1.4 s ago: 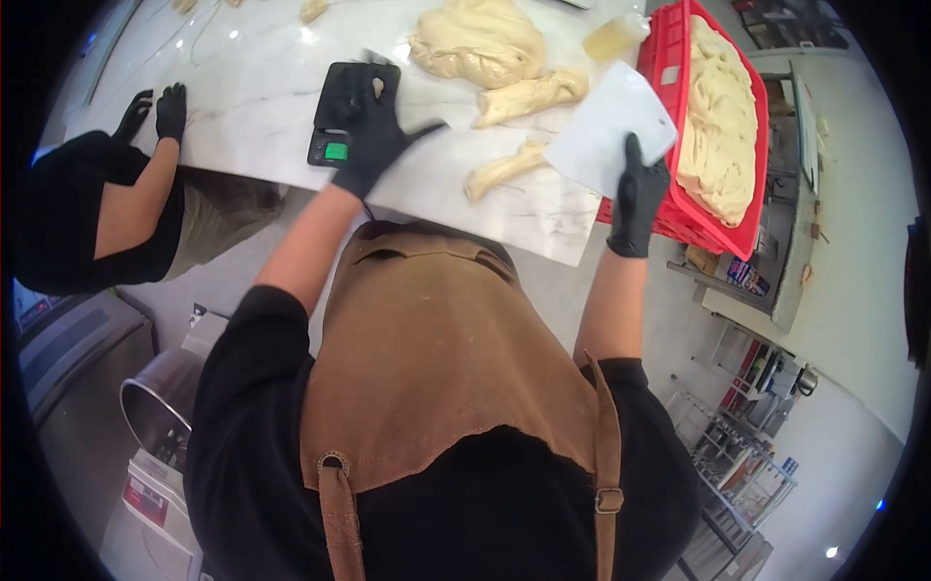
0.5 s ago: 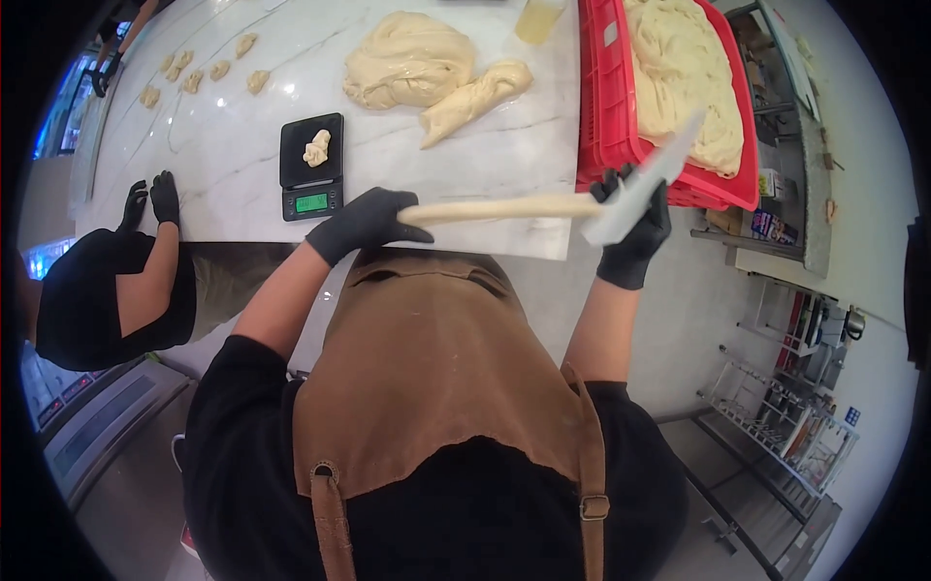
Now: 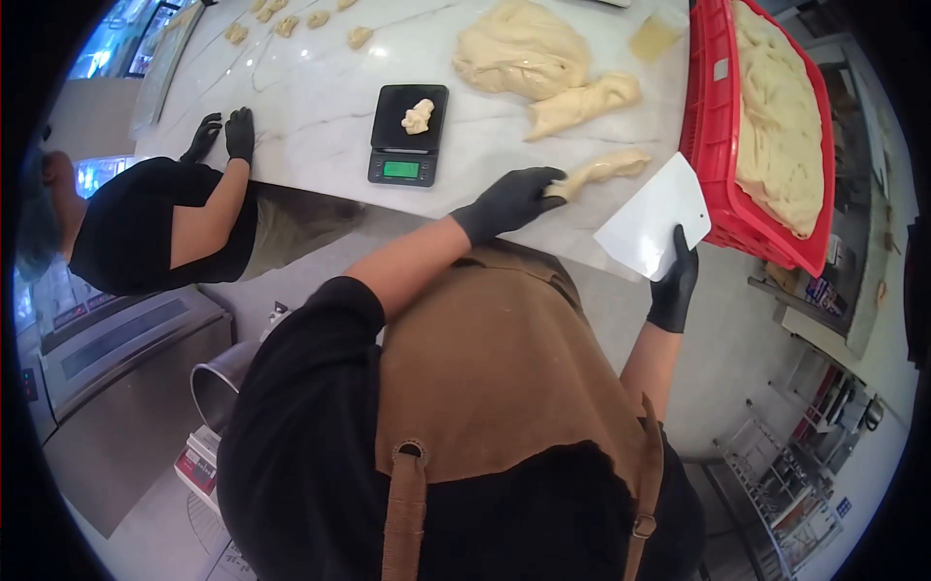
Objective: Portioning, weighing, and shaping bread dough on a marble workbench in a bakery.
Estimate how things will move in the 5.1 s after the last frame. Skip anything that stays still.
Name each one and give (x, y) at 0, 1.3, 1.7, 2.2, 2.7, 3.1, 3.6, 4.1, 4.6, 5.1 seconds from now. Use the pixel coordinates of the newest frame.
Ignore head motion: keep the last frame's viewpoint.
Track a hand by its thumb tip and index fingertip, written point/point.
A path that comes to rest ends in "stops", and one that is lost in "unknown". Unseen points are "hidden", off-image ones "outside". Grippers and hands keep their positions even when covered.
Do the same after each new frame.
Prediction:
white plastic dough scraper: (653, 218) (586, 211) (614, 177) (522, 140) (511, 133) (515, 178) (581, 165) (641, 179) (629, 179) (547, 164)
thin dough strip: (596, 171) (543, 167) (552, 188) (558, 200) (537, 217) (542, 201) (542, 201) (542, 201) (549, 191) (513, 191)
small dough portion: (417, 116) (417, 116) (417, 116) (417, 116) (417, 116) (417, 116) (406, 114) (301, 34) hidden hidden
small dough portion: hidden hidden hidden hidden hidden (515, 222) (463, 178) (407, 134) stops
left hand: (549, 200)/(552, 178) (431, 113)/(408, 86) (531, 203)/(540, 179) (532, 223)/(530, 207) (533, 232)/(523, 213) (533, 229)/(515, 213) (424, 107)/(407, 96) (380, 40)/(349, 26) (525, 198)/(526, 184) (514, 198)/(514, 185)
right hand: (677, 226)/(674, 212) (595, 204)/(601, 195) (620, 177)/(627, 167) (524, 123)/(532, 115) (513, 124)/(520, 119) (519, 158)/(525, 145) (598, 160)/(599, 150) (663, 185)/(666, 175) (649, 182)/(653, 170) (559, 152)/(567, 142)

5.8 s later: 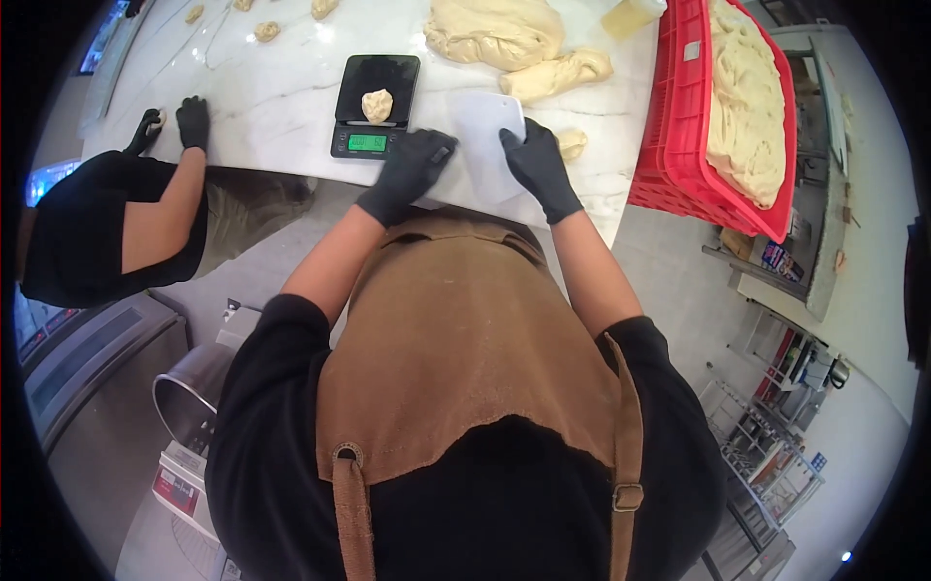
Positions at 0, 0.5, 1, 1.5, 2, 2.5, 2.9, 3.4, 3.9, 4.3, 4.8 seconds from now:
white plastic dough scraper: (487, 144) (561, 150) (586, 134) (502, 95) (495, 112) (578, 89) (640, 155) (631, 166) (530, 164) (482, 135) (517, 141)
thin dough strip: (570, 144) (570, 144) (570, 144) (523, 162) (517, 173) (537, 161) (555, 158) (508, 143) stops
small dough portion: (377, 105) (355, 67) (272, 30) stops
small dough portion: hidden hidden hidden hidden hidden (381, 79) (376, 89) (376, 89) (467, 138) (478, 172) (422, 113)
left hand: (442, 148)/(446, 141) (365, 63)/(355, 62) (426, 79)/(410, 45) (499, 186)/(497, 174) (499, 199)/(486, 184) (415, 83)/(387, 68) (553, 177)/(535, 142) (537, 176)/(543, 131) (460, 151)/(462, 121) (480, 182)/(479, 162) (428, 125)/(431, 108)
right hand: (506, 132)/(511, 126) (576, 147)/(577, 142) (601, 131)/(603, 126) (512, 83)/(516, 76) (500, 104)/(506, 96) (608, 86)/(600, 79) (673, 163)/(674, 149) (659, 173)/(660, 160) (546, 163)/(553, 156) (491, 152)/(495, 149) (528, 136)/(541, 127)

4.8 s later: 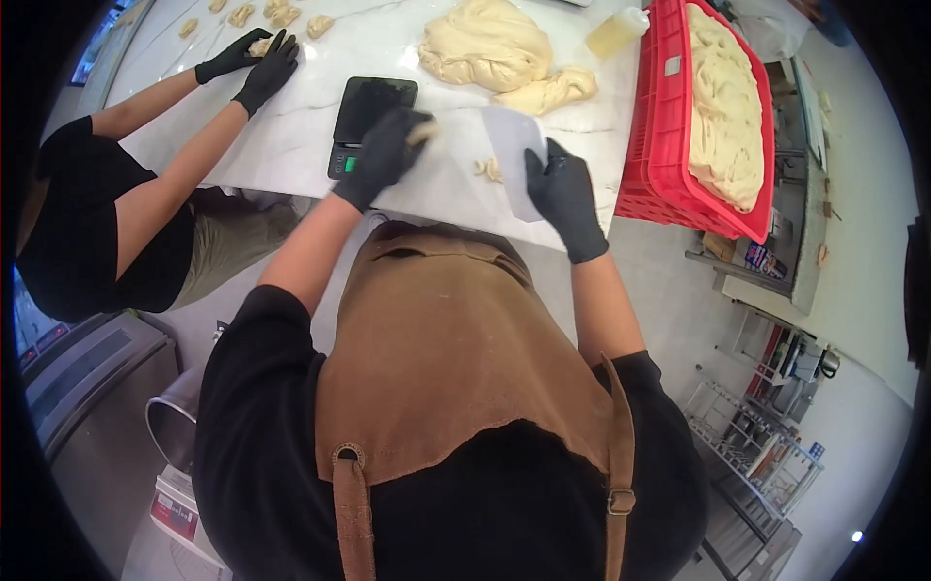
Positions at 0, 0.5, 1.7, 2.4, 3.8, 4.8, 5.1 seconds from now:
white plastic dough scraper: (515, 160) (458, 138) (605, 194) (482, 178) (591, 187) (596, 177) (597, 168)
thin dough strip: (524, 164) (524, 164) (542, 173) hidden (530, 174) (519, 183) (519, 183)
small dough portion: (422, 132) hidden (373, 99) (373, 99) (373, 99) (239, 4) (249, 10)
left hand: (427, 144)/(430, 128) (450, 174)/(456, 157) (538, 159)/(545, 149) (464, 172)/(460, 155) (513, 170)/(519, 158) (261, 6)/outside (438, 140)/(444, 111)
right hand: (526, 155)/(536, 146) (472, 144)/(477, 145) (632, 195)/(630, 186) (496, 171)/(503, 170) (614, 185)/(612, 182) (618, 185)/(619, 176) (610, 168)/(613, 162)

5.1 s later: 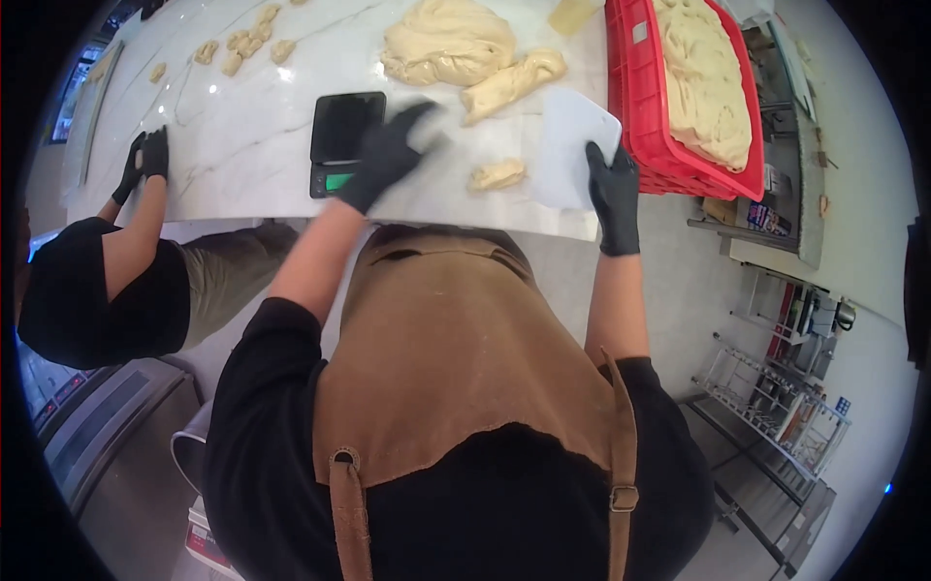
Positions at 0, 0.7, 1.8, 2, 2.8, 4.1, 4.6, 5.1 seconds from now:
white plastic dough scraper: (575, 147) (443, 126) (492, 105) (550, 119) (576, 171) (529, 155) (544, 182) (520, 185)
small dough portion: hidden hidden (432, 166) (340, 112) (339, 111) (357, 112) (346, 114) (346, 114)
left hand: (412, 145)/(413, 115) (480, 207)/(480, 188) (442, 167)/(426, 160) (349, 111)/(340, 102) (501, 170)/(491, 125) (366, 128)/(359, 105) (466, 148)/(460, 143) (460, 177)/(460, 167)
right hand: (588, 144)/(591, 138) (452, 110)/(458, 103) (503, 96)/(507, 94) (573, 113)/(575, 107) (600, 170)/(602, 162) (540, 147)/(546, 142) (561, 179)/(561, 174) (535, 183)/(541, 175)

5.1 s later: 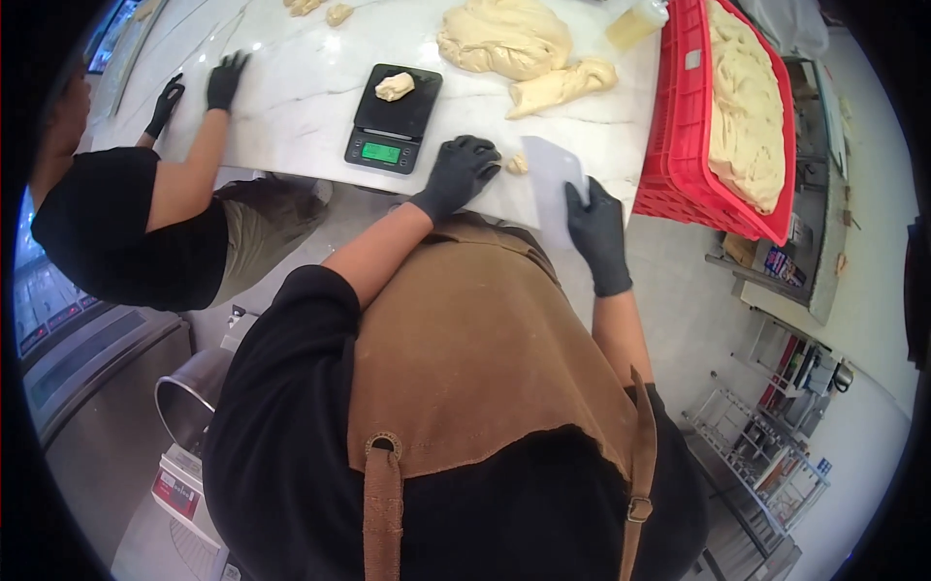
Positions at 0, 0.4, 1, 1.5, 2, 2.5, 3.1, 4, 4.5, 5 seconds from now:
white plastic dough scraper: (554, 186) (496, 155) (569, 173) (589, 182) (581, 189) (576, 192) (593, 189) (581, 187) (515, 98) (603, 198)
thin dough strip: (516, 164) (516, 164) (516, 164) (516, 164) (516, 164) (516, 164) (516, 164) (523, 124) hidden hidden
small dough portion: (394, 87) (394, 87) (394, 87) (394, 87) (412, 81) (326, 17) (349, 36) stops
small dough portion: hidden hidden hidden hidden hidden hidden hidden hidden (504, 128) (403, 82)
left hand: (495, 169)/(496, 159) (487, 161)/(487, 148) (374, 90)/(365, 72) (357, 83)/(354, 67) (404, 84)/(409, 75) (340, 16)/(333, 5) (443, 137)/(439, 94) (515, 128)/(506, 117) (514, 135)/(498, 111) (409, 83)/(395, 74)
right hand: (569, 186)/(577, 180) (510, 150)/(517, 153) (586, 169)/(591, 168) (604, 177)/(608, 175) (595, 188)/(599, 187) (597, 194)/(601, 192) (612, 185)/(614, 181) (599, 178)/(598, 169) (517, 87)/(514, 77) (613, 192)/(612, 183)

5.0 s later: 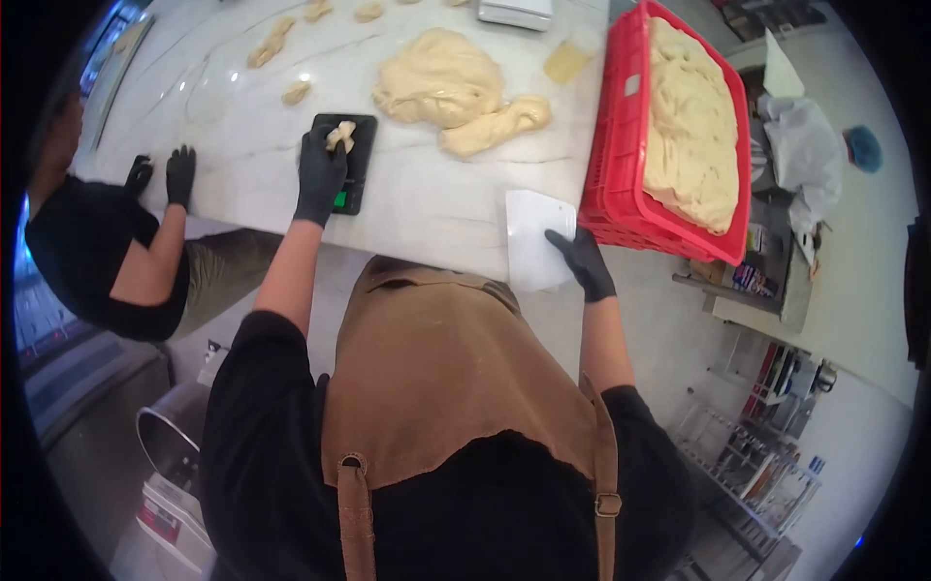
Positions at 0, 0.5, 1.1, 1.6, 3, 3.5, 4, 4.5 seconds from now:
white plastic dough scraper: (538, 238) (562, 236) (644, 210) (581, 170) (544, 221) (552, 212) (546, 201) (524, 186)
thick dough strip: (496, 126) (518, 120) (491, 216) (501, 176) (507, 172) (488, 188) (433, 186) (433, 186)
small dough portion: (342, 137) (335, 136) (335, 136) (335, 136) (335, 136) (335, 136) (335, 136) (334, 98)
left hand: (347, 138)/(334, 129) (504, 142)/(503, 150) (326, 269)/(323, 251) (459, 231)/(428, 224) (387, 161)/(387, 129) (430, 235)/(434, 202) (393, 177)/(393, 158) (346, 94)/(341, 93)
right hand: (547, 232)/(548, 222) (577, 235)/(554, 215) (640, 171)/(615, 149) (608, 174)/(603, 160) (556, 222)/(564, 210) (570, 217)/(577, 203) (562, 203)/(573, 188) (538, 186)/(546, 177)

